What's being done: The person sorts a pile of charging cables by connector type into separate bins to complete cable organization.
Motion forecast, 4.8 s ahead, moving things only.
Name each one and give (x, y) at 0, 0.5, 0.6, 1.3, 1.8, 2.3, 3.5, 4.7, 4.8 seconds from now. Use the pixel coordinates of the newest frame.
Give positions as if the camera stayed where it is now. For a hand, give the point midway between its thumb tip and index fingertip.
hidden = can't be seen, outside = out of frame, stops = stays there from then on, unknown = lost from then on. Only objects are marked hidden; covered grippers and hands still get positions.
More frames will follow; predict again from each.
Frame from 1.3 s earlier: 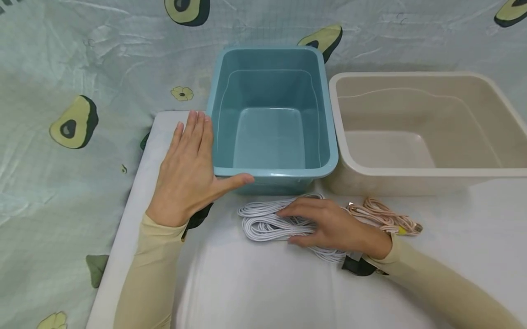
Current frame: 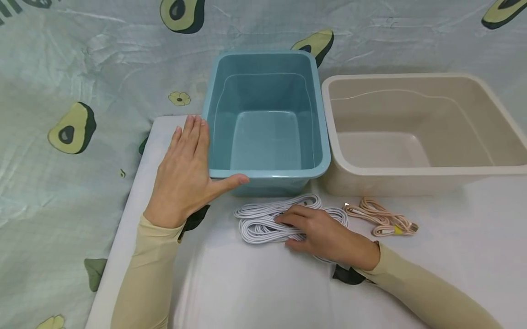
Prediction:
neatly coiled white cable: (292, 227) (293, 230) (293, 232) (294, 237) (297, 236) (298, 237) (302, 222) (293, 135) (292, 129)
right hand: (277, 233) (278, 234) (279, 235) (281, 240) (284, 239) (285, 240) (296, 222) (284, 133) (281, 128)

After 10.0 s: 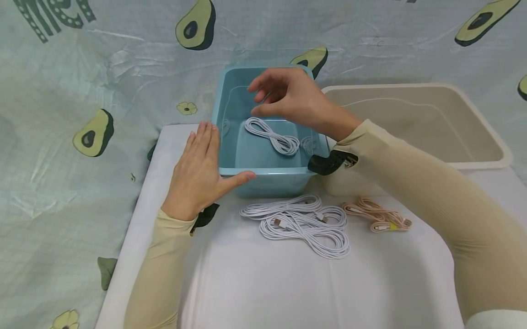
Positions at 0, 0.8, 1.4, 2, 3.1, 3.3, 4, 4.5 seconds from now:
right hand: (248, 104) (259, 143) (276, 184) (291, 216) (289, 230) stops

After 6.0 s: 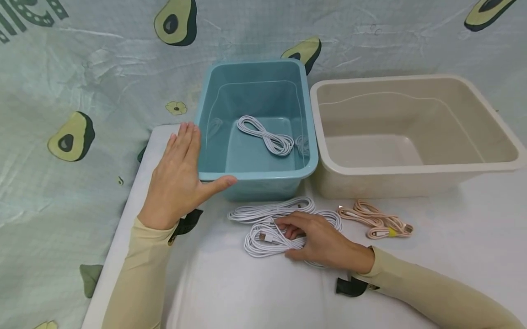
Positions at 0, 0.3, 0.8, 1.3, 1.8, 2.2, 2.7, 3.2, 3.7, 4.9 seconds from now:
white cable bundle with exposed USB plug: (292, 244) (293, 245) (294, 247) (289, 250) (290, 249) (290, 255) (293, 248) (293, 243) (291, 237) (286, 206)
right hand: (278, 237) (278, 240) (278, 240) (275, 246) (278, 247) (276, 253) (277, 249) (278, 242) (276, 237) (277, 204)

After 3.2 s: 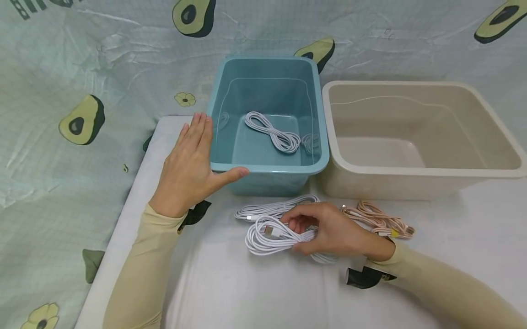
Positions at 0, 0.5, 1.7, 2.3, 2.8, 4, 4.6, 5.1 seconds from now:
white cable bundle with exposed USB plug: (300, 239) (300, 232) (303, 200) (293, 163) (285, 124) (267, 96) (264, 103) (260, 137)
right hand: (285, 237) (285, 231) (292, 198) (284, 163) (278, 123) (256, 91) (253, 98) (253, 96)

